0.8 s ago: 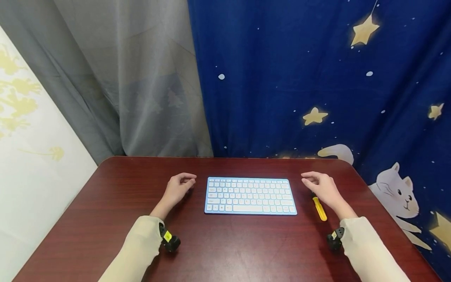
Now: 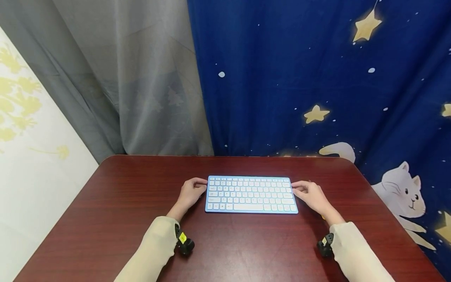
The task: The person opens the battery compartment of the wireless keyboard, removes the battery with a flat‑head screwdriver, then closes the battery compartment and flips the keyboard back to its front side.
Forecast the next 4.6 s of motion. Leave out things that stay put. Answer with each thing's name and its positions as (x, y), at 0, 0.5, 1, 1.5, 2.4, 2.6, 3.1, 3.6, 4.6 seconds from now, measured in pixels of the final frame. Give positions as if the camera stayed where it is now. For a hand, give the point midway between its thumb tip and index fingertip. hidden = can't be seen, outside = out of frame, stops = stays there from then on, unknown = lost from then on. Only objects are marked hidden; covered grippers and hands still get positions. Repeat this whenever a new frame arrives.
blue wireless keyboard: (251, 194) (251, 194) (251, 195) (250, 194) (251, 192) (251, 192) (250, 189) (249, 187) (246, 183)
left hand: (201, 185) (204, 185) (204, 185) (204, 185) (204, 182) (203, 181) (203, 176) (201, 173) (198, 166)
right hand: (289, 188) (289, 189) (289, 189) (289, 189) (290, 186) (291, 185) (290, 183) (289, 182) (282, 181)

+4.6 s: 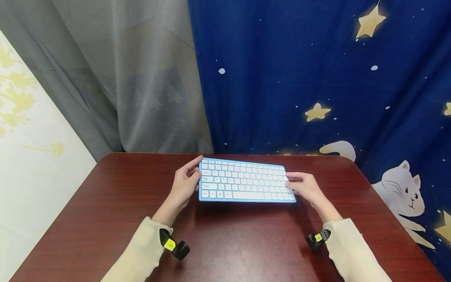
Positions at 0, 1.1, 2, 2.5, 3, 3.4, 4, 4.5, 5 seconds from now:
blue wireless keyboard: (246, 181) (243, 177) (244, 175) (246, 170) (243, 163) (245, 160) (254, 160) (257, 157) (261, 152)
left hand: (197, 164) (193, 161) (197, 158) (203, 152) (215, 141) (225, 133) (235, 128) (239, 145) (237, 167)
right hand: (283, 179) (255, 191) (243, 193) (250, 187) (254, 181) (255, 177) (261, 173) (263, 169) (265, 165)

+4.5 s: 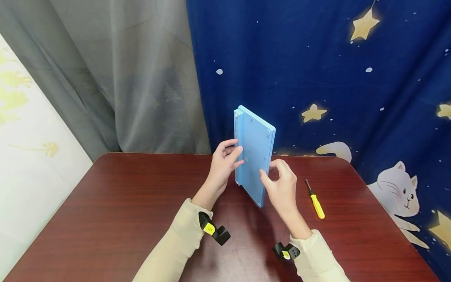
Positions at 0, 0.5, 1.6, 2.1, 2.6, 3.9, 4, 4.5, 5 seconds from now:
blue wireless keyboard: (254, 156) (258, 151) (264, 150) (269, 149) (263, 155) (250, 172) (249, 174) (246, 183) (247, 187)
small blue battery cover: hidden hidden hidden hidden hidden (273, 144) (274, 148) (272, 163) (272, 171)
left hand: (236, 144) (234, 167) (228, 182) (223, 177) (215, 177) (195, 176) (195, 177) (196, 179) (201, 180)
right hand: (260, 168) (261, 164) (268, 159) (274, 159) (280, 162) (294, 160) (291, 162) (287, 176) (286, 185)

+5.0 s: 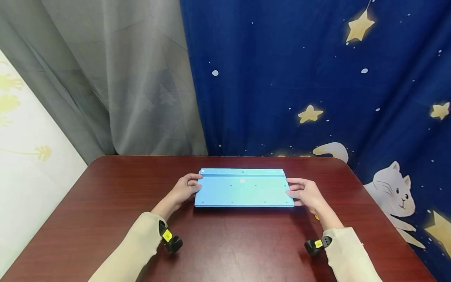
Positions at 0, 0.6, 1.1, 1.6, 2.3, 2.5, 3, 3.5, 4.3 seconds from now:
blue wireless keyboard: (244, 188) (247, 196) stops
small blue battery cover: (269, 172) (272, 181) stops
left hand: (197, 182) (201, 190) (201, 192) (200, 192) (201, 194) (203, 192) (224, 184) (247, 182) (267, 185)
right hand: (283, 186) (285, 195) (284, 199) stops

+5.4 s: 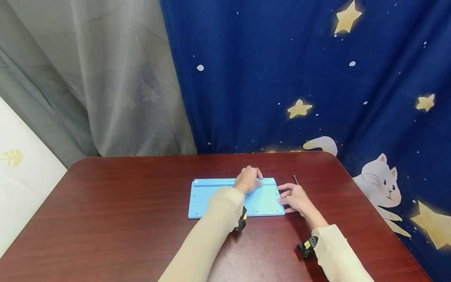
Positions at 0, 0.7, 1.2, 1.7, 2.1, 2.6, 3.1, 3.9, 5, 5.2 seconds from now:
small blue battery cover: (264, 181) (264, 181) (264, 181) (264, 180) (264, 181) (263, 181) (259, 177) (240, 175) (237, 174) (241, 174)
left hand: (259, 182) (258, 183) (258, 183) (258, 181) (256, 180) (255, 178) (251, 173) (231, 172) stops

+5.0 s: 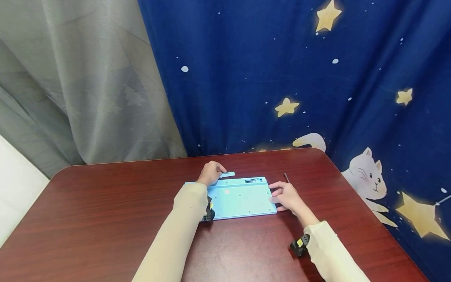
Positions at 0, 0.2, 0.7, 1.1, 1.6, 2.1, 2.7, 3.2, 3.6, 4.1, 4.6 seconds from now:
left hand: (218, 172) (219, 171) (228, 173) (230, 179) stops
right hand: (266, 194) (266, 194) (266, 194) (266, 195) (266, 194) (267, 191) (280, 180) (290, 185) (291, 193) (289, 195) (290, 197)

